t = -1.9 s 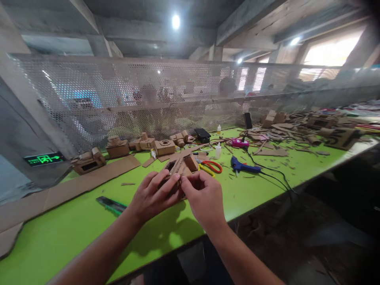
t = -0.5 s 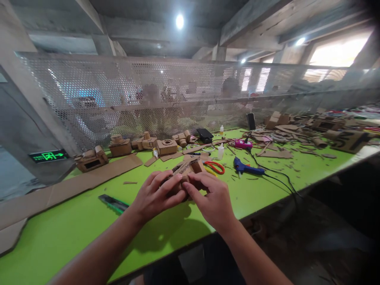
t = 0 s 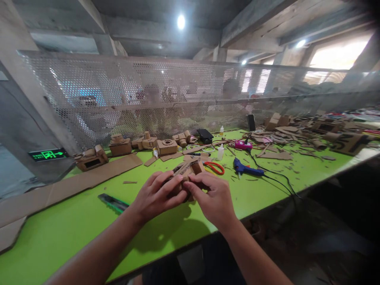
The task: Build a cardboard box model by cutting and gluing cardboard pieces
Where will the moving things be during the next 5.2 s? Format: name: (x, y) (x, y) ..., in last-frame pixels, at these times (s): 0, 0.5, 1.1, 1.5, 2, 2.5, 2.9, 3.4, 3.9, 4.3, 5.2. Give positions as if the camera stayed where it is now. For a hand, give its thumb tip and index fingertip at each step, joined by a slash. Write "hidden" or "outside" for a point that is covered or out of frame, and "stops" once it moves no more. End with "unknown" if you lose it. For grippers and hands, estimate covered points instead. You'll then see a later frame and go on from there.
cardboard camera model: (189, 173) (190, 175) (182, 187) (182, 188) (182, 186) (169, 177) (172, 177) stops
left hand: (175, 189)/(186, 191) (175, 190)/(185, 191) (176, 195)/(183, 186) (171, 192)/(181, 182) (174, 197)/(173, 168) (169, 188)/(168, 161) (164, 185)/(172, 169) (162, 184)/(173, 174) (167, 190)/(170, 166) stops
right hand: (186, 182)/(185, 182) (190, 182)/(183, 176) (181, 217)/(180, 172) (185, 195)/(175, 170) (190, 201)/(178, 169) (180, 188)/(165, 159) (176, 194)/(169, 170) (178, 183)/(170, 172) (179, 186)/(172, 170) (183, 194)/(171, 174) (181, 192)/(171, 175)

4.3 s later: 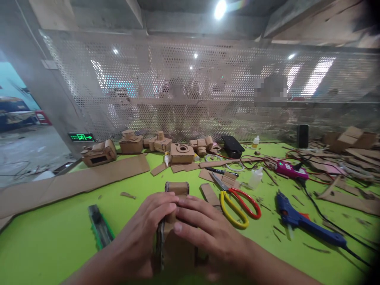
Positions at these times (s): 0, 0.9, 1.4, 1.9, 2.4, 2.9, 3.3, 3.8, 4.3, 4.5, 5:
left hand: (167, 248)/(175, 208) (166, 246)/(173, 207) (162, 241)/(173, 209) (165, 246)/(172, 210) (167, 252)/(171, 212) (166, 249)/(175, 214) (167, 253)/(173, 211) stops
right hand: (188, 276)/(173, 228) (185, 268)/(173, 232) (184, 265)/(171, 235) (184, 275)/(170, 235) (185, 275)/(170, 235) (186, 277)/(168, 241) (185, 279)/(168, 240) stops

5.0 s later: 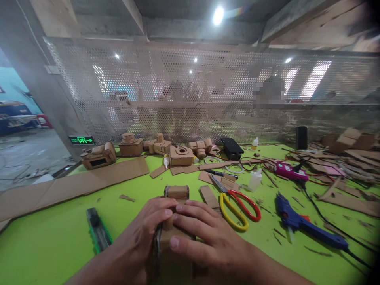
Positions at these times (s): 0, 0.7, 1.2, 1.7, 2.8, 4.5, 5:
cardboard camera model: (175, 229) (175, 228) (175, 225) (182, 219) (182, 216) (180, 203) (142, 246)
left hand: (164, 256)/(173, 216) (160, 249)/(172, 214) (161, 245)/(169, 214) (168, 230)/(170, 210) outside outside/(127, 273) outside/(129, 236)
right hand: (183, 284)/(166, 244) (184, 282)/(168, 243) (185, 251)/(166, 248) (186, 246)/(168, 241) (183, 237)/(182, 219) (180, 239)/(165, 248) outside

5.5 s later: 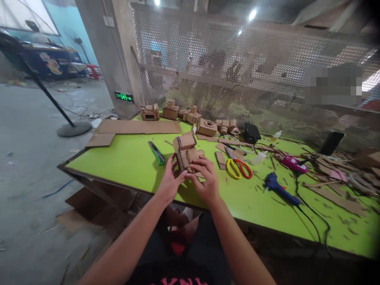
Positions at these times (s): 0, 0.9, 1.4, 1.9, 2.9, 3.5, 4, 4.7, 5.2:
cardboard camera model: (188, 154) (188, 156) (190, 149) (200, 119) (201, 130) stops
red and yellow scissors: (236, 165) (236, 165) (233, 163) (243, 139) (219, 161) stops
left hand: (188, 170)/(176, 154) (188, 171)/(175, 156) (189, 164)/(181, 151) (200, 134)/(192, 124) (200, 146)/(197, 133) stops
right hand: (190, 173)/(190, 167) (209, 166)/(207, 165) (236, 171)/(237, 168) (238, 147)/(245, 147) (221, 166)/(227, 165) (221, 166)/(230, 167) stops

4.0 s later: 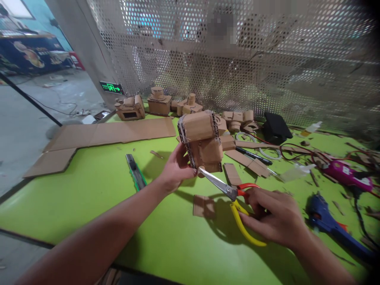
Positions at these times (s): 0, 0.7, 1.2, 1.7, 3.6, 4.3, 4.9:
cardboard camera model: (201, 142) (199, 141) (197, 140) (197, 140) hidden (202, 157) (202, 157)
red and yellow scissors: (235, 197) (238, 196) (237, 195) (239, 195) (272, 187) (258, 236) (249, 241)
right hand: (239, 207)/(262, 216) (243, 206)/(262, 213) (242, 206)/(264, 216) (243, 205)/(265, 217) (254, 191)/(270, 194) (239, 221)/(256, 220) (234, 226)/(249, 224)

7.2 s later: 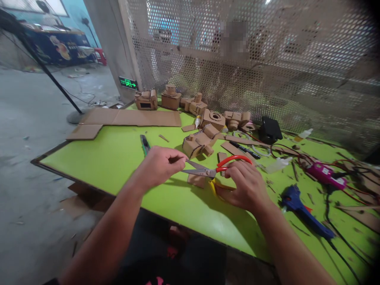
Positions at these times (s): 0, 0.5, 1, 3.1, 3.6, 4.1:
red and yellow scissors: (215, 173) (213, 176) (203, 190) (268, 215) stops
blue glue gun: (303, 211) (303, 211) (303, 211) outside (368, 232) (370, 251)
left hand: (185, 161)/(184, 163) (185, 163)/(184, 166) (173, 171)/(171, 173) unknown
right hand: (219, 181)/(227, 181) (216, 183)/(225, 183) (210, 198)/(217, 200) outside (370, 258)/(377, 252) outside

